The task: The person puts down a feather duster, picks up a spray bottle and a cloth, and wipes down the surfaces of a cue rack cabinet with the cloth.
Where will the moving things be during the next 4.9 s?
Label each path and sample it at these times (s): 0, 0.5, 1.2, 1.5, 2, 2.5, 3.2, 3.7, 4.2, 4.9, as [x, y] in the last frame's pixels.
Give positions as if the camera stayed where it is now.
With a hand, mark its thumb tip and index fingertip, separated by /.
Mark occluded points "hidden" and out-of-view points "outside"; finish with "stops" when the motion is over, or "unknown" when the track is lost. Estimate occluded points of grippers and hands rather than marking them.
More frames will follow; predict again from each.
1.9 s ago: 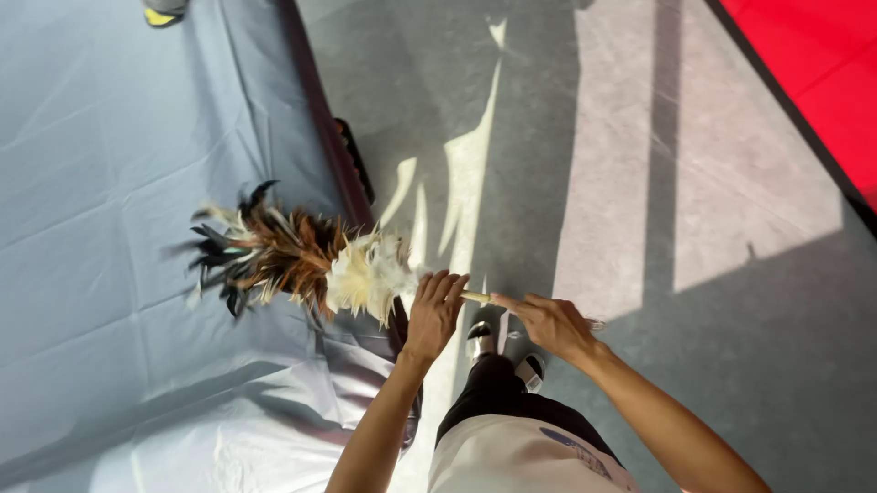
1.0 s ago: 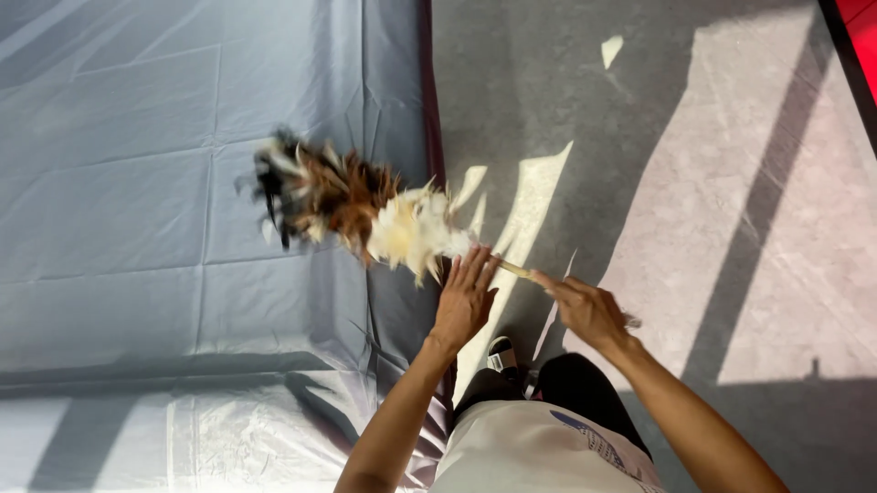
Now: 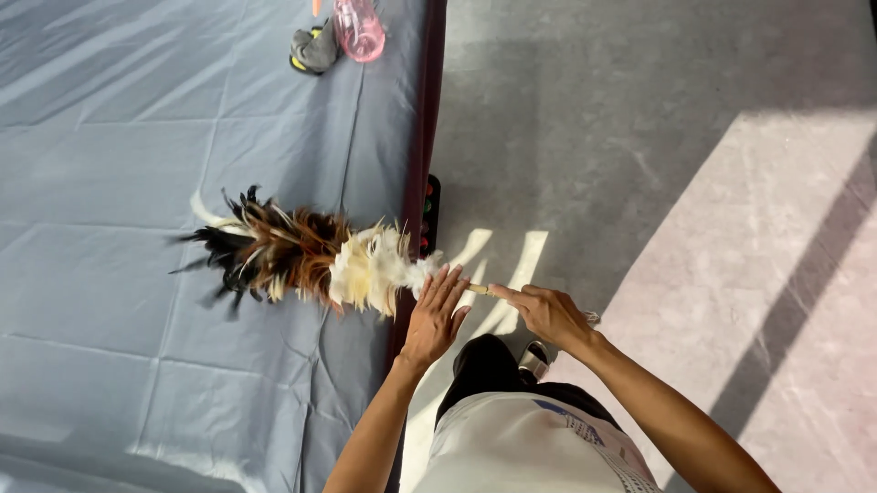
feather duster: [363, 267] [358, 176] [300, 166] [300, 166] [300, 166] hidden hidden hidden hidden hidden
pink spray bottle: [359, 30] [359, 30] [382, 3] [434, 55] [511, 112] [507, 84] [666, 45] outside outside outside
yellow and grey cloth: [314, 49] [314, 49] [353, 75] [407, 59] [537, 91] [552, 122] [708, 7] outside outside outside
left hand: [471, 306]/[467, 275] [438, 191]/[438, 178] [384, 116]/[379, 100] [473, 152]/[462, 116] [540, 177]/[554, 165] [556, 134]/[574, 126] [700, 109]/[728, 95] outside outside outside
right hand: [515, 303]/[493, 283] [477, 213]/[454, 193] [394, 91]/[401, 75] [455, 132]/[470, 122] [575, 163]/[571, 139] [608, 161]/[615, 164] [730, 105]/[799, 90] outside outside outside

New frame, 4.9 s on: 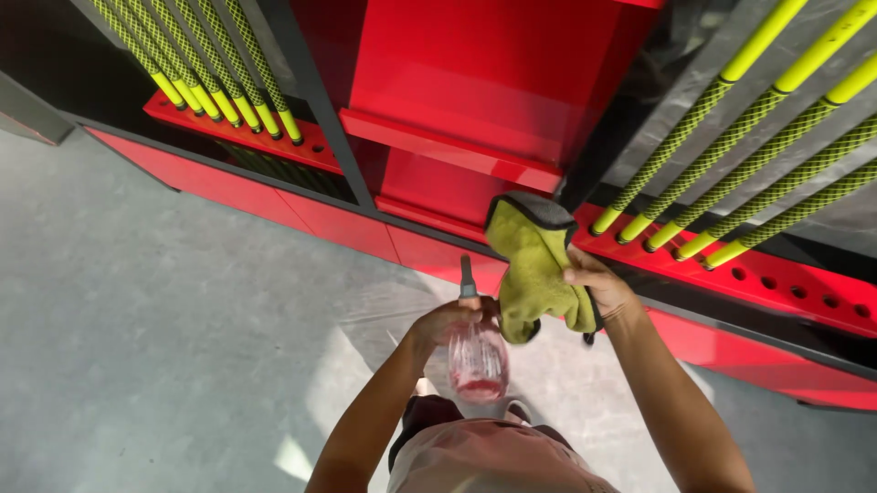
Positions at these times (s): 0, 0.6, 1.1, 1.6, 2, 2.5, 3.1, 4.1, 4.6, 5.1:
pink spray bottle: [476, 349] [368, 251] [340, 209] [388, 218] [318, 192] [324, 213] [339, 181] [314, 190] [281, 178] [286, 173]
yellow and grey cloth: [537, 271] [465, 221] [448, 200] [423, 165] [461, 136] [373, 102] [447, 109] [408, 79] [332, 59] [314, 43]
left hand: [477, 315]/[495, 313] [370, 232]/[387, 205] [341, 191]/[346, 164] [403, 198]/[426, 183] [337, 191]/[346, 174] [333, 187]/[334, 167] [339, 167]/[337, 152] [320, 165]/[326, 162] [280, 155]/[286, 151] [290, 154]/[296, 137]
right hand: [565, 272]/[535, 241] [531, 199]/[522, 185] [525, 189]/[524, 192] [430, 188]/[421, 185] [476, 123]/[477, 121] [365, 135]/[350, 108] [444, 137]/[426, 115] [397, 106]/[394, 75] [320, 65]/[322, 57] [294, 64]/[304, 52]

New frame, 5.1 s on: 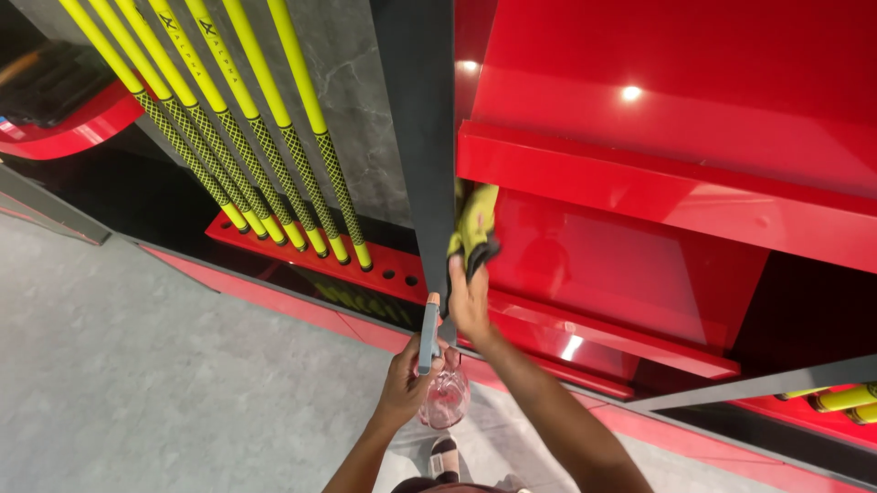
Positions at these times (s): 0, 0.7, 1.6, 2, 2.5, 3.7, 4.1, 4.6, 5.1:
pink spray bottle: [441, 381] [439, 385] [449, 381] [449, 387] [432, 404] [495, 435] [514, 463] [418, 448] [439, 449]
yellow and grey cloth: [476, 230] [472, 206] [481, 200] [477, 252] hidden [691, 232] [603, 290] [513, 283] [667, 317]
left hand: [445, 356]/[446, 331] [442, 361]/[441, 351] [455, 360]/[456, 351] [458, 366]/[458, 357] [437, 381]/[436, 371] [507, 415]/[504, 396] [524, 444]/[521, 427] [428, 432]/[429, 417] [457, 429]/[460, 416]
right hand: [455, 257]/[459, 236] [457, 226]/[471, 190] [484, 204]/[482, 207] [467, 261]/[469, 251] [548, 146]/[542, 126] [647, 255]/[647, 220] [602, 322]/[573, 296] [513, 307]/[485, 277] [686, 357]/[668, 325]

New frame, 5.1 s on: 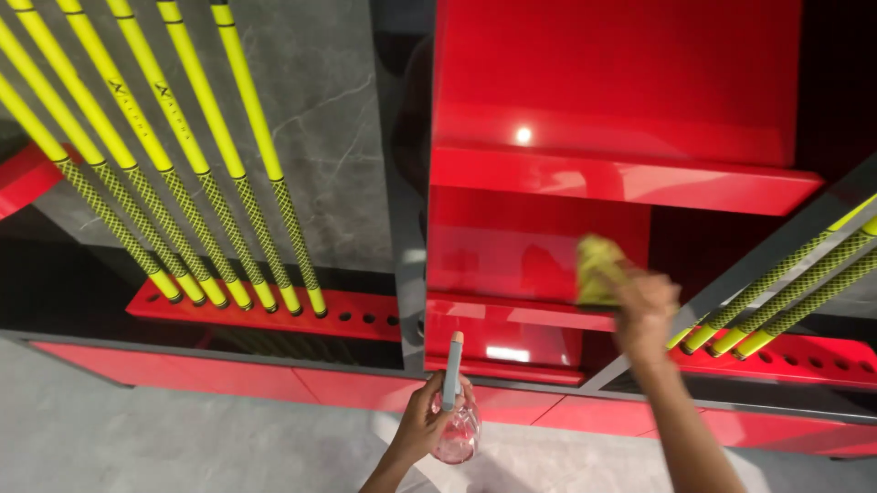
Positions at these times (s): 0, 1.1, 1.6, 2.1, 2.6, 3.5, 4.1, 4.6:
pink spray bottle: [455, 420] [480, 411] [461, 413] [476, 406] [456, 394] [452, 378] [414, 399] [457, 389]
yellow and grey cloth: [603, 274] [786, 67] [746, 4] [479, 18] [451, 58] [486, 32] [533, 0] [486, 23]
left hand: [467, 398]/[467, 388] [488, 391]/[489, 376] [468, 394]/[465, 392] [480, 396]/[477, 381] [459, 386]/[458, 366] [459, 362]/[457, 351] [418, 376]/[413, 370] [470, 377]/[467, 366]
right hand: [622, 301]/[605, 277] [749, 98]/[770, 51] [684, 30]/outside outside [431, 83]/[431, 52] [481, 23]/[480, 46] outside [469, 37]/[463, 38]

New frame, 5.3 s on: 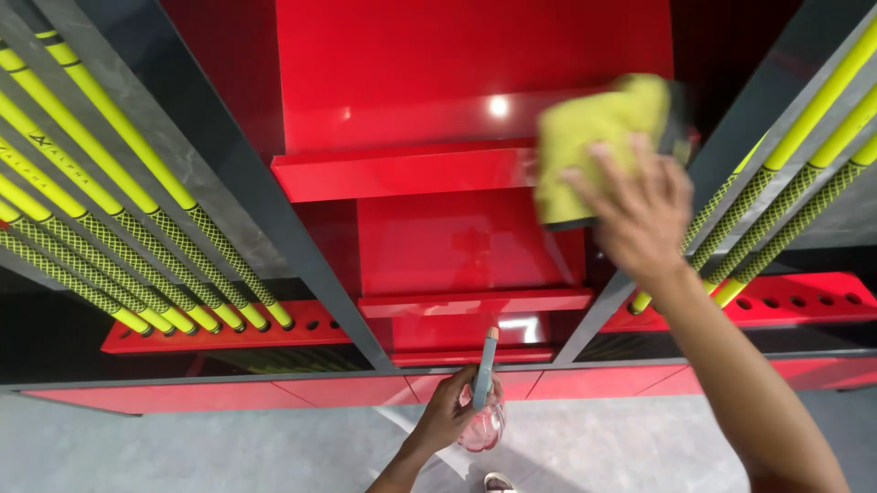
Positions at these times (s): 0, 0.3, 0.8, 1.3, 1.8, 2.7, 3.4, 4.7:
pink spray bottle: [481, 411] [498, 409] [519, 391] [528, 383] [483, 389] [388, 422] [447, 403] [432, 386]
yellow and grey cloth: [607, 151] [558, 141] [738, 113] [628, 194] [564, 241] [429, 247] [497, 242] [483, 259]
left hand: [493, 398]/[493, 388] [508, 394]/[508, 378] [524, 372]/[523, 359] [536, 373]/[534, 358] [487, 376]/[485, 362] [374, 399]/[375, 390] [422, 366]/[433, 358] [443, 377]/[435, 364]
right hand: [613, 202]/[571, 167] [555, 197]/[522, 165] [691, 153]/[706, 110] unknown

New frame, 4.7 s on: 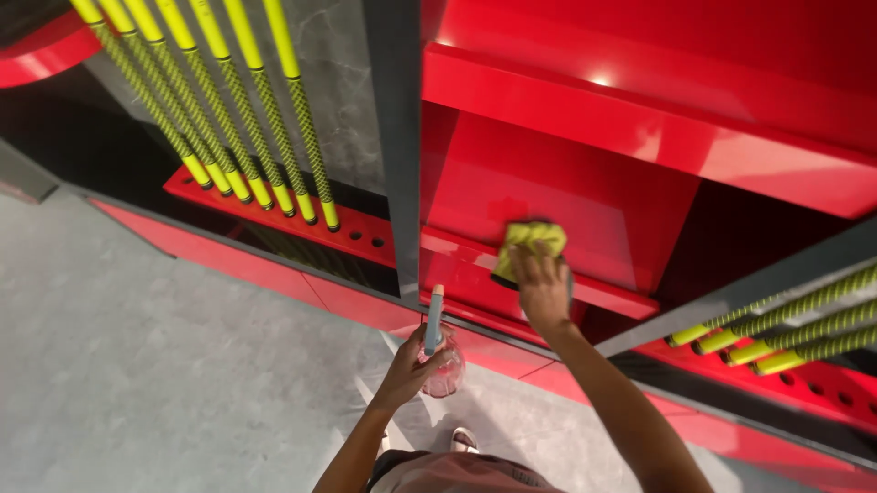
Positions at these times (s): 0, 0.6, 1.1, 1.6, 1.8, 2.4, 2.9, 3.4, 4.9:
pink spray bottle: [438, 359] [413, 373] [415, 374] [424, 379] [427, 387] [425, 393] [429, 387] [429, 390] [436, 387]
yellow and grey cloth: [530, 252] [450, 298] [438, 258] [440, 232] [446, 225] [451, 225] [573, 227] [452, 228] [480, 322]
left hand: [452, 354]/[448, 338] [422, 367]/[420, 348] [425, 372]/[425, 356] [430, 378]/[429, 357] [432, 385]/[431, 358] [431, 388]/[431, 365] [436, 381]/[439, 367] [434, 382]/[436, 361] [442, 383]/[440, 362]
right hand: [535, 276]/[514, 245] [460, 313]/[447, 293] [427, 275]/[430, 269] [430, 245]/[426, 239] [437, 241]/[436, 238] [443, 245]/[442, 234] [552, 243]/[562, 228] [449, 257]/[441, 238] [473, 339]/[455, 321]

